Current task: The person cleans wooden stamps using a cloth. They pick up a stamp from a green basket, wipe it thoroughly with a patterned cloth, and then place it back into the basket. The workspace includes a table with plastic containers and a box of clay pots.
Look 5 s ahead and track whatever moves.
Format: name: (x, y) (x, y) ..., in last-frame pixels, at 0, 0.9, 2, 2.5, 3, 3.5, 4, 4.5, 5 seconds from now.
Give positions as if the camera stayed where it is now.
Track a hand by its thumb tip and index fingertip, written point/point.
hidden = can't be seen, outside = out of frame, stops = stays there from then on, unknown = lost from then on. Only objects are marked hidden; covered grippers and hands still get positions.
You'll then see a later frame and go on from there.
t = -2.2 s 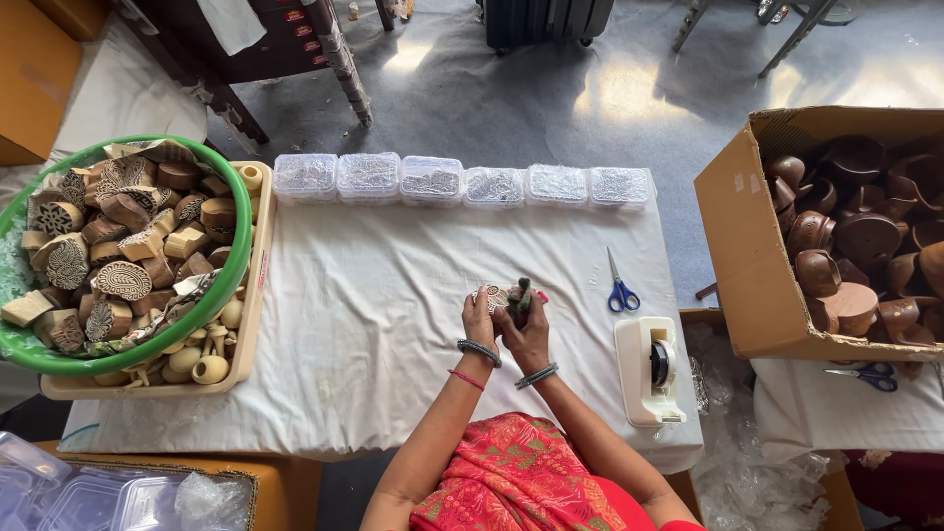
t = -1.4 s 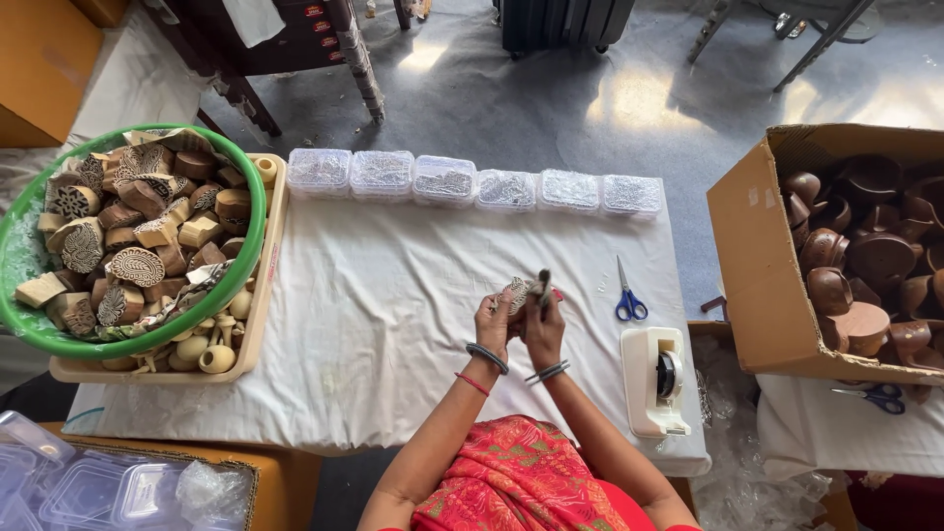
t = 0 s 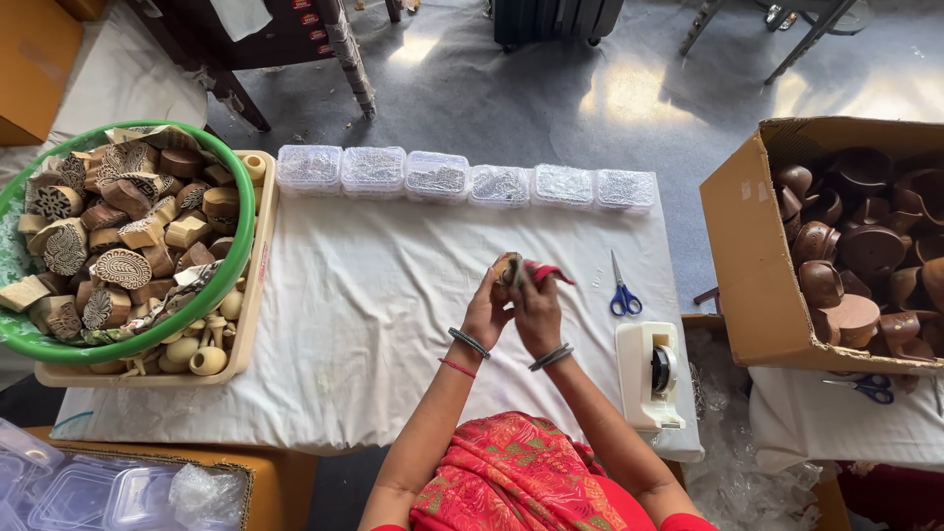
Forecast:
red and green patterned cloth: (531, 274) (525, 279) (533, 278) (524, 283) (539, 293) (526, 299) (528, 284) stops
owl-pattern wooden stamp: (503, 271) (500, 276) (508, 306) (500, 302) (509, 300) (498, 291) (498, 286) (506, 289) (505, 290)
left hand: (491, 269)/(509, 255) (487, 272)/(505, 266) (493, 273)/(527, 284) (480, 281)/(501, 284) (501, 279)/(518, 283) (496, 283)/(500, 269) (504, 284)/(501, 271) (487, 277)/(507, 275) (494, 278)/(501, 283)
right hand: (512, 289)/(520, 263) (511, 302)/(509, 286) (528, 281)/(525, 271) (505, 308)/(519, 284) (514, 307)/(536, 294) (502, 319)/(522, 291) (519, 304)/(520, 279) (526, 293)/(536, 272) (520, 293)/(526, 267)

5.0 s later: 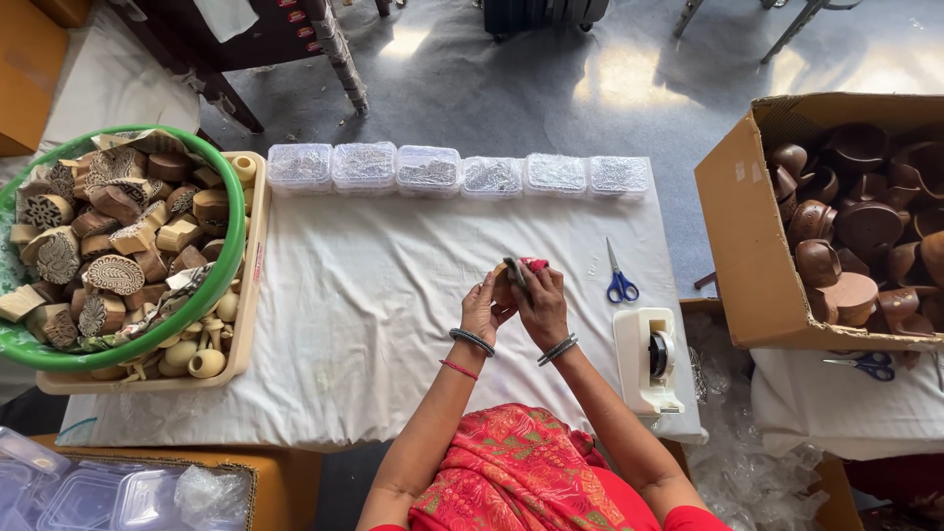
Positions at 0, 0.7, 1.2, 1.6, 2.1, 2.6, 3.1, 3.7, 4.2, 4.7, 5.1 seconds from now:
red and green patterned cloth: (524, 271) (542, 284) (528, 280) (517, 298) (535, 297) (505, 292) (562, 337) (557, 347) stops
owl-pattern wooden stamp: (501, 283) (502, 281) (503, 284) (497, 282) (513, 291) (485, 289) (490, 312) (518, 304) (531, 297) stops
left hand: (490, 271)/(497, 277) (478, 272)/(500, 275) (486, 273)/(506, 278) (471, 280)/(496, 276) (496, 275)/(516, 288) (472, 272)/(498, 272) (470, 298)/(483, 287) (470, 326)/(468, 305) (376, 351)/(384, 344) (238, 301)/(248, 292) (170, 239)/(105, 223)
right hand: (516, 286)/(521, 260) (542, 283)/(540, 270) (516, 278)/(518, 267) (507, 322)/(505, 302) (527, 284)/(522, 277) (490, 328)/(488, 296) (545, 337)/(553, 322) (521, 298)/(524, 288) (539, 290)/(542, 272) (565, 351)/(581, 333) (571, 344)/(582, 334)

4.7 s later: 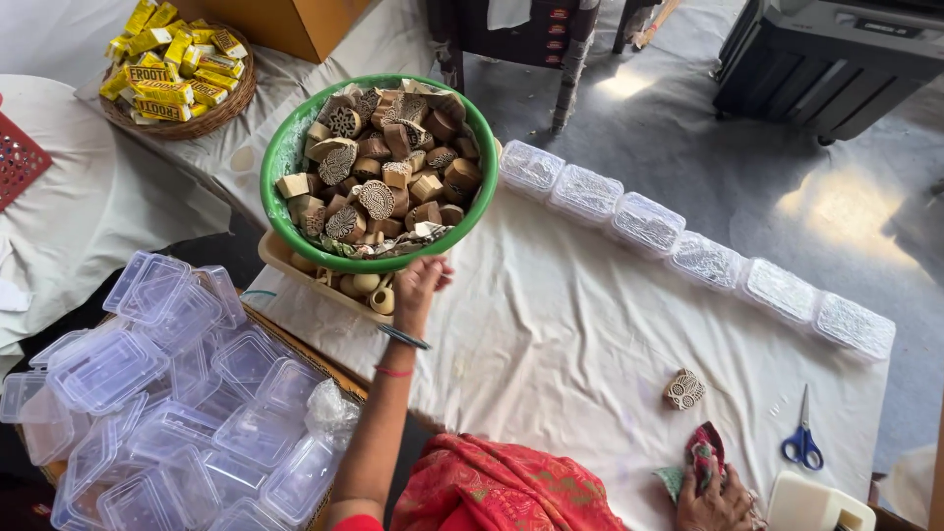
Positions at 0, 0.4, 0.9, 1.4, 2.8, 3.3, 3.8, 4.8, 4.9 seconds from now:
red and green patterned cloth: (699, 457) (699, 457) (699, 457) (699, 457) (716, 382) (707, 371) (680, 379) (658, 384) (659, 397)
oval leaf-pattern wooden stamp: hidden hidden (407, 162) (492, 232) (662, 392) (660, 383) (644, 373) (658, 375) (658, 378)
left hand: (437, 263)/(446, 260) (414, 188)/(379, 154) (400, 176)/(392, 131) (484, 233)/(481, 203) (660, 365)/(676, 379) (660, 352)/(672, 371) (645, 332)/(652, 358) (676, 365)/(665, 342) (680, 371)/(668, 334)
right hand: (685, 465)/(711, 458) (692, 461)/(709, 459) (693, 468)/(712, 465) (692, 463)/(710, 460) (714, 386)/(728, 382) (712, 370)/(724, 365) (675, 373)/(671, 371) (655, 378)/(657, 370) (658, 371)/(652, 376)

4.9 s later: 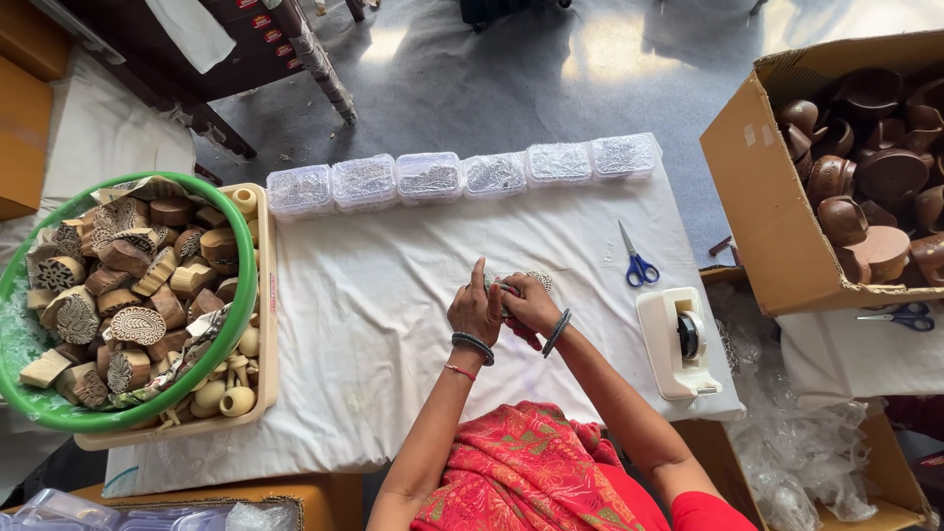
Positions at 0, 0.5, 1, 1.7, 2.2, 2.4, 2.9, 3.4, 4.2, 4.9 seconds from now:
red and green patterned cloth: (513, 307) (507, 316) (528, 284) (511, 274) (504, 278) (503, 290) (519, 282) (519, 277) (519, 264) (528, 261)
oval leaf-pattern wooden stamp: (491, 298) (485, 295) (484, 288) (485, 290) (485, 286) (486, 278) (492, 281) (499, 282) (500, 274) (509, 261)
left hand: (498, 282)/(480, 255) (477, 276)/(470, 251) (448, 263)/(486, 269) (459, 267)/(485, 271) (461, 262)/(488, 267) (461, 264)/(488, 267) (472, 250)/(490, 266) (487, 251)/(495, 245) (485, 256)/(508, 248) (497, 251)/(507, 248)
right hand: (495, 290)/(498, 295) (492, 297)/(486, 286) (524, 282)/(527, 266) (507, 278)/(509, 266) (501, 286)/(504, 273) (498, 304)/(500, 288) (505, 280)/(509, 277) (507, 274)/(508, 272) (507, 293)/(503, 272) (523, 270)/(525, 262)

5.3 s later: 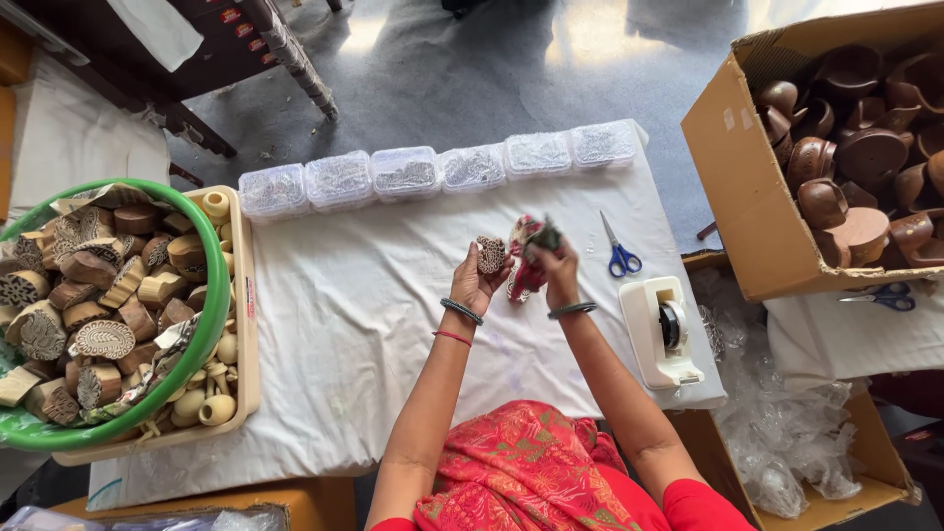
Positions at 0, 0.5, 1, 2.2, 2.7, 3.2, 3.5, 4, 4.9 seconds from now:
red and green patterned cloth: (531, 251) (525, 243) (515, 245) (528, 258) (507, 272) (520, 276) (529, 268) (517, 273) (521, 265)
oval leaf-pattern wooden stamp: (491, 255) (491, 258) (496, 266) (493, 259) (491, 265) (501, 272) (506, 275) (496, 279) (497, 275)
left hand: (472, 242)/(496, 244) (497, 245)/(517, 262) (484, 247)/(498, 247) (500, 268)/(465, 236) (500, 266)/(474, 231) (507, 283)/(482, 233) (518, 283)/(506, 267) (498, 285)/(501, 267) (488, 261)/(504, 273)
right hand: (532, 247)/(535, 233) (522, 229)/(519, 234) (506, 241)/(502, 247) (520, 262)/(528, 252) (508, 284)/(504, 254) (512, 269)/(509, 259) (522, 257)/(520, 252) (508, 269)/(506, 261) (510, 280)/(509, 253)

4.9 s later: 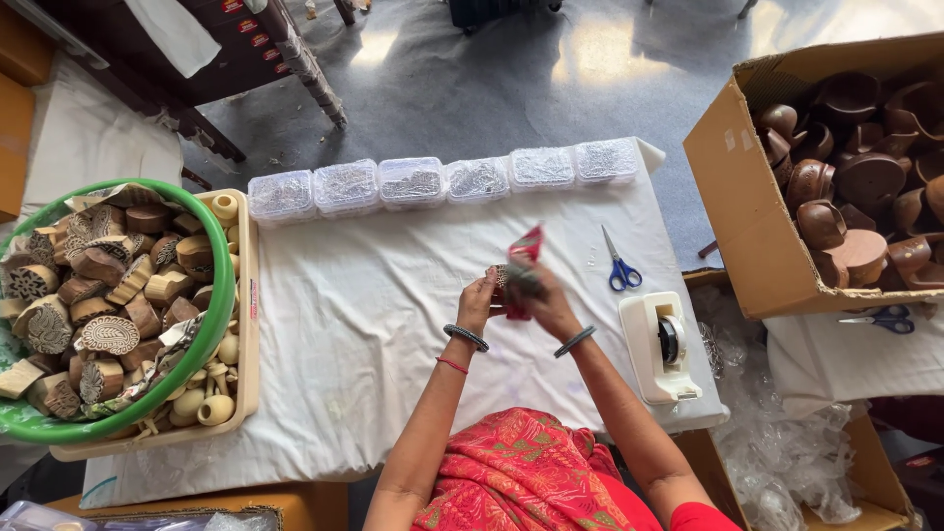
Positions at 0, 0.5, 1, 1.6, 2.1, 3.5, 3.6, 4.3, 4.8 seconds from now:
red and green patterned cloth: (524, 273) (508, 284) (521, 283) (512, 287) (520, 279) (514, 286) (517, 289) (525, 296) (518, 288)
left hand: (491, 269)/(507, 281) (471, 263)/(506, 272) (465, 267)/(492, 274) (487, 273)/(492, 287) (480, 272)/(494, 278) (483, 272)/(492, 282) (484, 272)/(488, 285) (490, 278)/(485, 275) (496, 283)/(483, 266)
right hand: (513, 288)/(512, 261) (499, 287)/(507, 271) (521, 262)/(513, 270) (505, 274)/(502, 280) (515, 269)/(515, 268) (491, 301)/(501, 268) (483, 319)/(504, 273) (507, 293)/(513, 280) (514, 286)/(512, 269)

